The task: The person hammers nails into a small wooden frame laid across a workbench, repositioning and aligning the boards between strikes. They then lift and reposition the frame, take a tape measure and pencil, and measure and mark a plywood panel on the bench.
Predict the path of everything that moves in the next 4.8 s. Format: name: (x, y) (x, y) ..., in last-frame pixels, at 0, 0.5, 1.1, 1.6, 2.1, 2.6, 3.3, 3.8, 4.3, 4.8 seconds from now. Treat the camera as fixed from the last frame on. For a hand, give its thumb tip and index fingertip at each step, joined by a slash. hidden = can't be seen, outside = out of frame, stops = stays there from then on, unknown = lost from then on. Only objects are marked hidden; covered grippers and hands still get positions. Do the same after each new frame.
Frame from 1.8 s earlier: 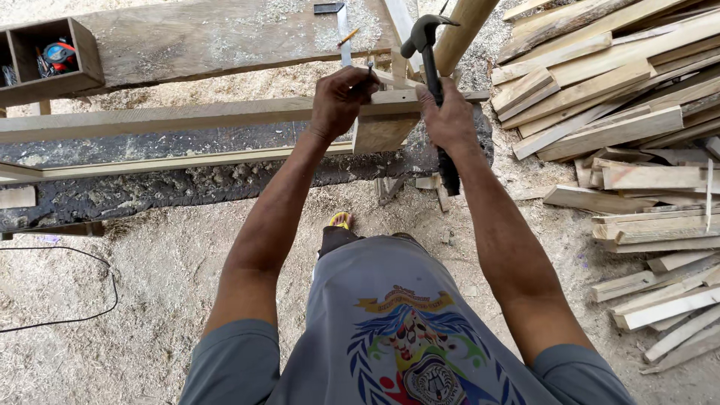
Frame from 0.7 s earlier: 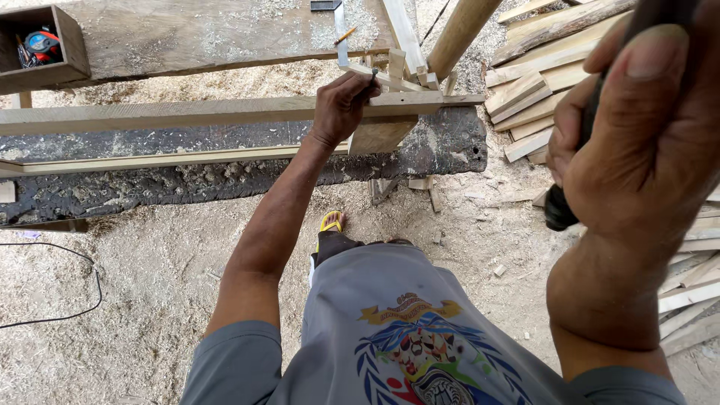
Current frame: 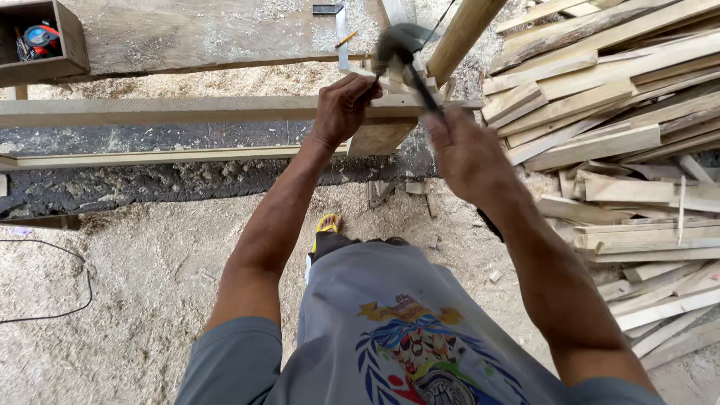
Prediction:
black claw hammer: (433, 110) (431, 122) (437, 124) (431, 121) (419, 104) (419, 102) (413, 102) stops
long wooden frame: (214, 127) (218, 126) (223, 123) (221, 122) (205, 125) (214, 124) (225, 123) (228, 126) (233, 126) (226, 120)
large steel nail: (375, 81) (374, 87) (373, 87) (375, 89) (381, 81) (370, 78) hidden hidden hidden (361, 97)
left hand: (377, 87)/(382, 83) (381, 89)/(381, 89) (384, 86)/(384, 88) (382, 90)/(383, 89) (388, 82)/(382, 94) (380, 78)/(384, 79) (368, 78)/(373, 85) (354, 79)/(364, 80) (355, 81)/(362, 82) (356, 85)/(365, 86)
right hand: (452, 92)/(457, 111) (451, 114)/(453, 127) (439, 127)/(445, 144) (430, 124)/(435, 143) (397, 103)/(414, 112) (398, 100)/(418, 102) (388, 98)/(410, 97) (385, 101)/(402, 99) (383, 100)/(399, 99) (384, 106)/(403, 108)

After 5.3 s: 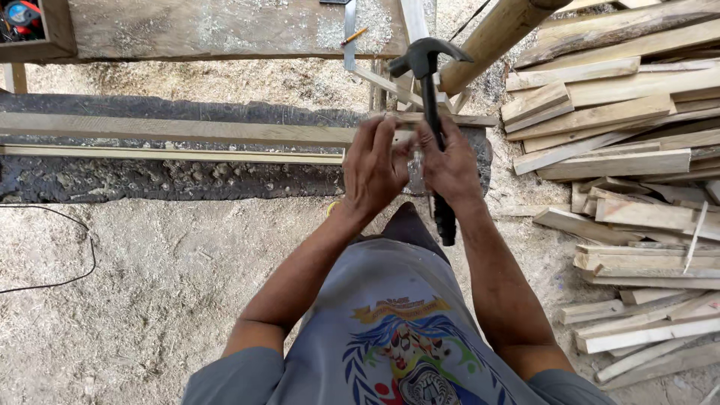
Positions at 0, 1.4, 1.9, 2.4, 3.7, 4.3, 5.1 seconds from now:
black claw hammer: (434, 129) (494, 207) stops
long wooden frame: (191, 139) (185, 177) (209, 280) outside outside outside outside
left hand: (406, 136)/(397, 118) (388, 180)/(374, 165) (298, 307)/(266, 365) outside outside outside outside
right hand: (423, 131)/(419, 131) (379, 180)/(359, 158) (361, 186)/(348, 163) (295, 229)/(279, 172) (271, 193)/(274, 105) (242, 283)/(242, 208) (253, 213)/(257, 139)

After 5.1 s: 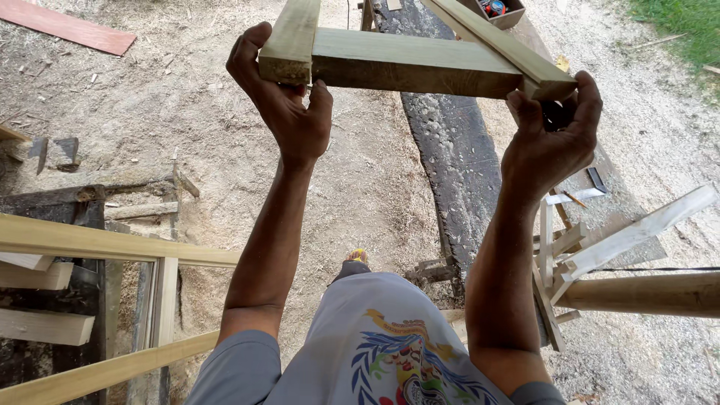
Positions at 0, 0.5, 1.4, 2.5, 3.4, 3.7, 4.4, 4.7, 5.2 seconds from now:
long wooden frame: (399, 45) (412, 49) (439, 58) (459, 86) (454, 141) (450, 149) (448, 148) (452, 147) (471, 128)
left hand: (317, 83)/(263, 31) (323, 83)/(268, 28) (357, 79)/(311, 22) (492, 169)/(491, 152) (486, 261)/(507, 247) (472, 268)/(492, 259) (470, 267)/(486, 252) (481, 268)/(499, 251) (513, 272)/(536, 251)
right hand: (517, 91)/(579, 72) (522, 92)/(586, 80) (532, 122)/(589, 116) (517, 220)/(535, 223) (469, 263)/(477, 260) (463, 262)/(472, 262) (458, 266)/(469, 265) (466, 253)/(470, 258) (481, 259)/(499, 251)

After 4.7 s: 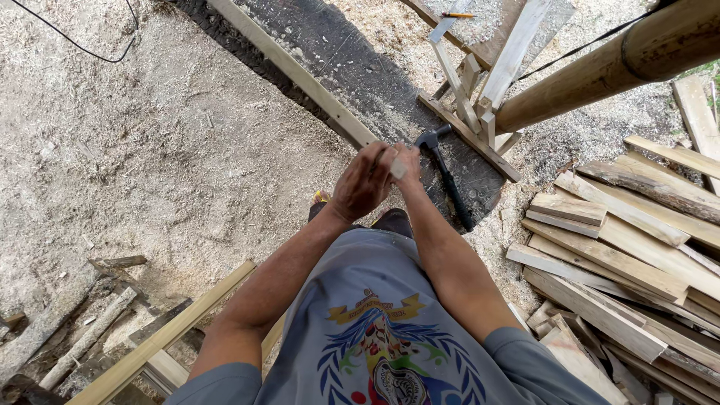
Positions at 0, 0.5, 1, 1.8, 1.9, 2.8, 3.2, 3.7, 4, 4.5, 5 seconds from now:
long wooden frame: (281, 58) (281, 19) outside outside outside outside outside outside outside (199, 14) (134, 99)
large steel nail: hidden hidden hidden hidden hidden (257, 21) outside outside hidden hidden hidden
left hand: (392, 172)/(392, 152) (421, 155)/(425, 125) (353, 66)/(346, 26) (332, 55)/outside (311, 41)/outside outside outside (303, 23)/(322, 9) (318, 13)/(322, 10) (233, 25)/(252, 28) (58, 134)/(79, 133)
right hand: (384, 146)/(392, 146) (397, 147)/(408, 126) (408, 143)/(427, 131) (348, 44)/(363, 16) (349, 54)/(366, 20) (388, 80)/(397, 55) (299, 48)/outside (304, 39)/outside (315, 104)/(340, 121) (271, 126)/(289, 146) (203, 230)/(231, 228)

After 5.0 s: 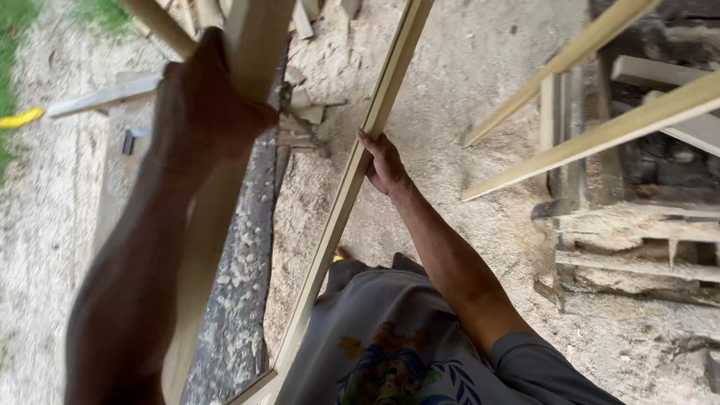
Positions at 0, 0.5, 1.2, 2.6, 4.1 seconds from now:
long wooden frame: (281, 197) (374, 116) (324, 118) (206, 224) (184, 237)
left hand: (267, 112)/(230, 58) (326, 6)/outside (176, 69)/(166, 96) (224, 179)/(220, 183) (202, 206)/(209, 200)
right hand: (363, 131)/(360, 131) (523, 52)/(534, 34) outside (123, 238)/(105, 223) (238, 204)/(241, 171)

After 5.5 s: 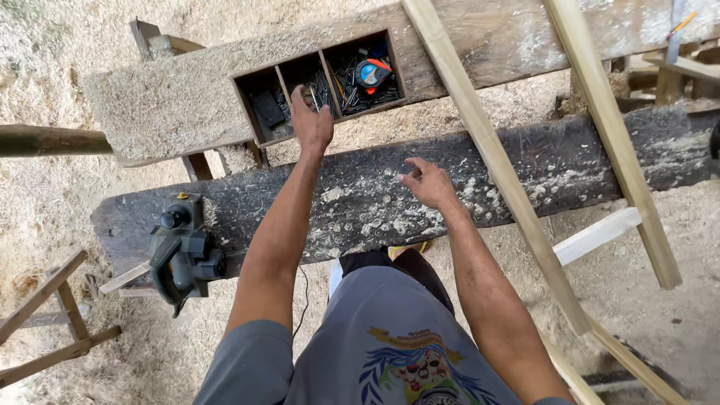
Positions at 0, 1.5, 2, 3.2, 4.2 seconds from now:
yellow pencil: hidden hidden (343, 92) (338, 90) (430, 120)
left hand: (326, 101)/(299, 78) (402, 158)/(399, 154) (337, 112)/(335, 109) (334, 96)/(327, 79) (387, 97)/(376, 55)
right hand: (394, 174)/(404, 155) (412, 203)/(421, 191) (348, 92)/(347, 87) (339, 92)/(340, 78) (439, 108)/(431, 91)

